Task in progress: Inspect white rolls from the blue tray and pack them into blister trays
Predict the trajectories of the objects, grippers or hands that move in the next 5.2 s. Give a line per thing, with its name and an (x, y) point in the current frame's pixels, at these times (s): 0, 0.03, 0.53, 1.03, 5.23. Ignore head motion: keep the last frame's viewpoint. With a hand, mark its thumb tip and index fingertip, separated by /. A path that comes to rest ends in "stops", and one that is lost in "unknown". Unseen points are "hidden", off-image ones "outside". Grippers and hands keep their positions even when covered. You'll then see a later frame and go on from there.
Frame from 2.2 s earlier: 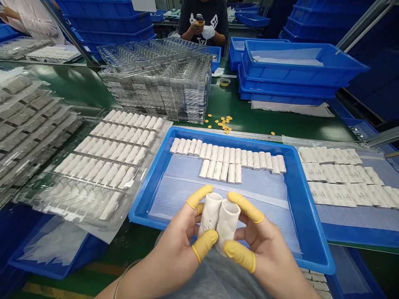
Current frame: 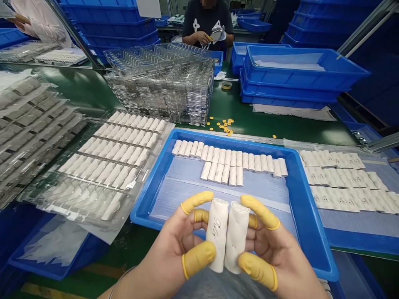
right hand: (246, 259)/(241, 200) (247, 261)/(241, 200) (252, 247)/(244, 197) (250, 246)/(241, 198) unknown

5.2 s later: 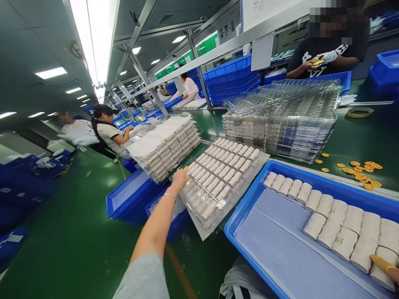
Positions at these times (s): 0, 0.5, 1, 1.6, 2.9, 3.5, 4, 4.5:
white patterned roll: hidden hidden (396, 275) outside outside outside outside outside

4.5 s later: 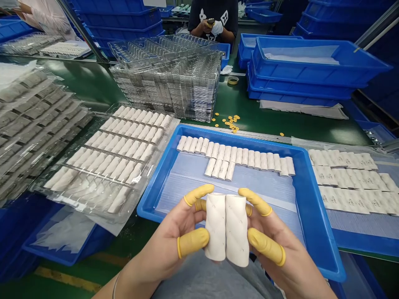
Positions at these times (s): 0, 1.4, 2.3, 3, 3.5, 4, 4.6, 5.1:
white patterned roll: (216, 227) (212, 226) (221, 240) (224, 252) (209, 207) (214, 227) (215, 230) (215, 231)
white patterned roll: (237, 230) (233, 228) (245, 242) (245, 226) (245, 216) (233, 229) (235, 234) (236, 232)
left hand: (210, 230)/(212, 189) (213, 228)/(212, 190) (219, 247)/(234, 228) (223, 252)/(233, 233) (210, 211)/(205, 195) (211, 238)/(207, 191) (208, 235)/(206, 190) (210, 238)/(208, 190)
right hand: (251, 228)/(240, 190) (241, 232)/(235, 192) (232, 241)/(235, 218) unknown

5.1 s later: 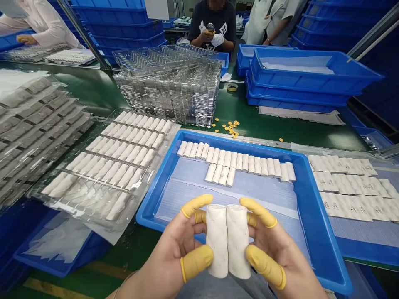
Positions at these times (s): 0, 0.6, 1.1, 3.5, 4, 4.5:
white patterned roll: (217, 241) (219, 242) (211, 230) hidden (66, 189) (66, 189)
white patterned roll: (238, 242) (236, 244) (232, 234) hidden (75, 192) (75, 192)
white patterned roll: (224, 175) (224, 175) (224, 175) (234, 180) (217, 214) (220, 225)
white patterned roll: (231, 177) (231, 177) (231, 177) (239, 187) (235, 219) (243, 223)
left hand: (212, 248)/(209, 198) (211, 246)/(210, 198) (216, 246)/(215, 207) (94, 176)/(88, 167) (230, 218)/(220, 192) (231, 243)/(215, 192)
right hand: (253, 246)/(243, 201) (251, 245)/(242, 202) (233, 246)/(235, 210) (230, 175)/(230, 174) (224, 205)/(223, 190) (244, 225)/(237, 205)

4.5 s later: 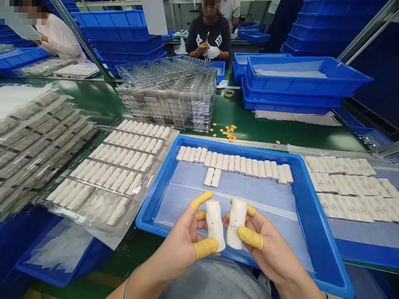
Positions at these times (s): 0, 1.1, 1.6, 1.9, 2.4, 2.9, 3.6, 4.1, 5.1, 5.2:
white patterned roll: (215, 226) (211, 243) (214, 258) (211, 250) (208, 239) (207, 242) (209, 239) stops
white patterned roll: (236, 223) (232, 246) (241, 259) (236, 253) (230, 244) (227, 247) (229, 244) (228, 240) stops
left hand: (223, 242)/(210, 195) (207, 274)/(204, 201) (201, 267)/(206, 212) unknown
right hand: (236, 224)/(230, 206) (243, 241)/(231, 202) (257, 272)/(239, 213) unknown

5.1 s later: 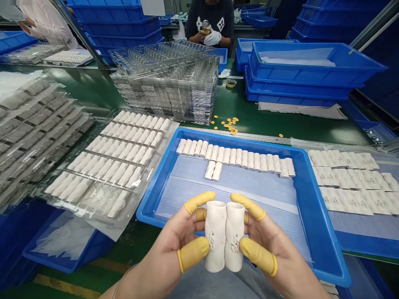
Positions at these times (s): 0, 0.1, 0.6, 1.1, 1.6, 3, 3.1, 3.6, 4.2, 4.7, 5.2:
white patterned roll: (215, 236) (215, 235) (216, 239) (216, 241) (204, 212) (215, 245) (215, 243) (215, 242) (215, 244) (217, 240) (208, 225)
white patterned roll: (234, 237) (233, 236) (243, 251) (243, 249) (261, 242) (236, 249) (236, 247) (236, 244) (235, 242) (237, 243) (229, 228)
left hand: (210, 239)/(214, 197) (209, 239)/(212, 198) (215, 244)/(224, 220) (220, 250)/(227, 223) (204, 223)/(196, 208) (211, 257)/(209, 198) (209, 248)/(206, 196) (215, 264)/(210, 199) (213, 251)/(211, 201) (216, 259)/(212, 201) (213, 239)/(216, 206)
right hand: (243, 236)/(233, 197) (240, 236)/(234, 200) (229, 254)/(234, 231) (229, 253)/(234, 230) (254, 252)/(276, 245) (249, 259)/(237, 199) (251, 253)/(239, 198) (249, 262)/(239, 202) (247, 242)/(237, 200) (246, 258)/(236, 202) (231, 240)/(230, 212)

